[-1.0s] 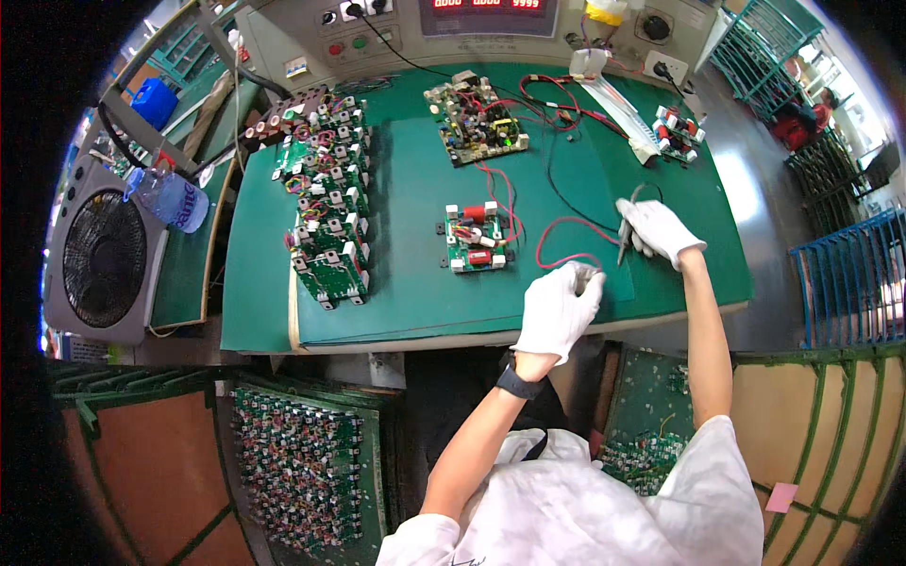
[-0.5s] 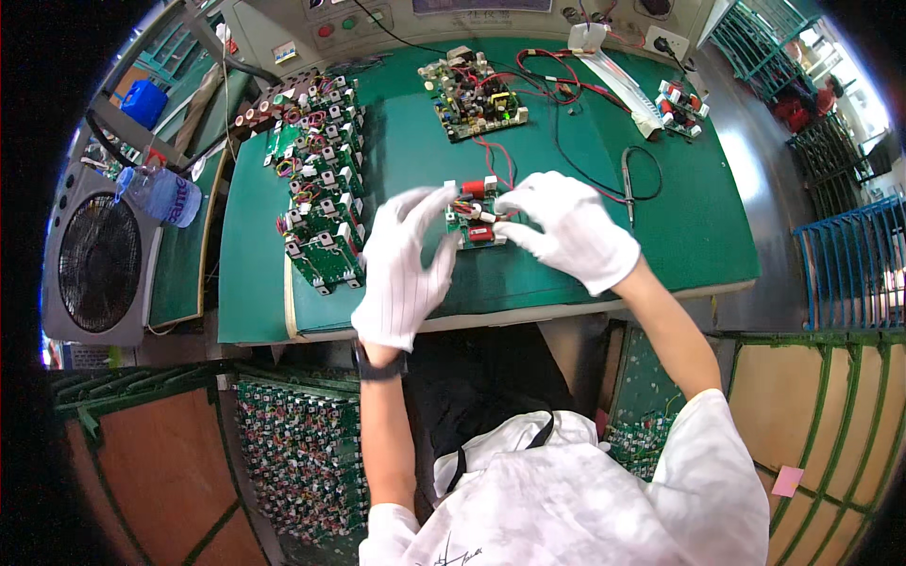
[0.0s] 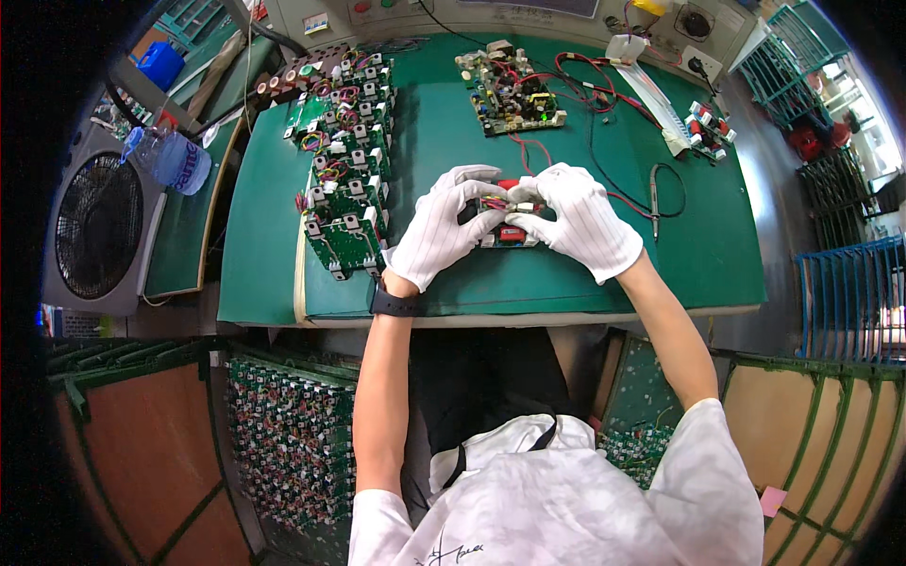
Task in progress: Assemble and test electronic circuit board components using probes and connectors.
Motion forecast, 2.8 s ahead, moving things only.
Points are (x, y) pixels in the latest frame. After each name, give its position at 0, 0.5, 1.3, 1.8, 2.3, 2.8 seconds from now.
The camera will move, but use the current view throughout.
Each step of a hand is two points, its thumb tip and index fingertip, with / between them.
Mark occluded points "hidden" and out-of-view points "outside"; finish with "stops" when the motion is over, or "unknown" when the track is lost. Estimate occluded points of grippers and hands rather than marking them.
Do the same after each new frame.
small green circuit board with red capacitors: (507, 215) (508, 214) (465, 233) (248, 174) (309, 119) (306, 133)
white connector with red wires: (521, 207) (586, 208) (574, 214) (567, 218) stops
left hand: (501, 215)/(498, 194) (491, 216)/(499, 184) (452, 260)/(393, 190) (237, 162)/(238, 154) (301, 106)/(291, 120) (295, 117)/(286, 127)
right hand: (517, 216)/(520, 199) (573, 212)/(576, 198) (479, 175)/(471, 172) (224, 143)/(244, 116) (292, 86)/(310, 72) (295, 100)/(316, 83)

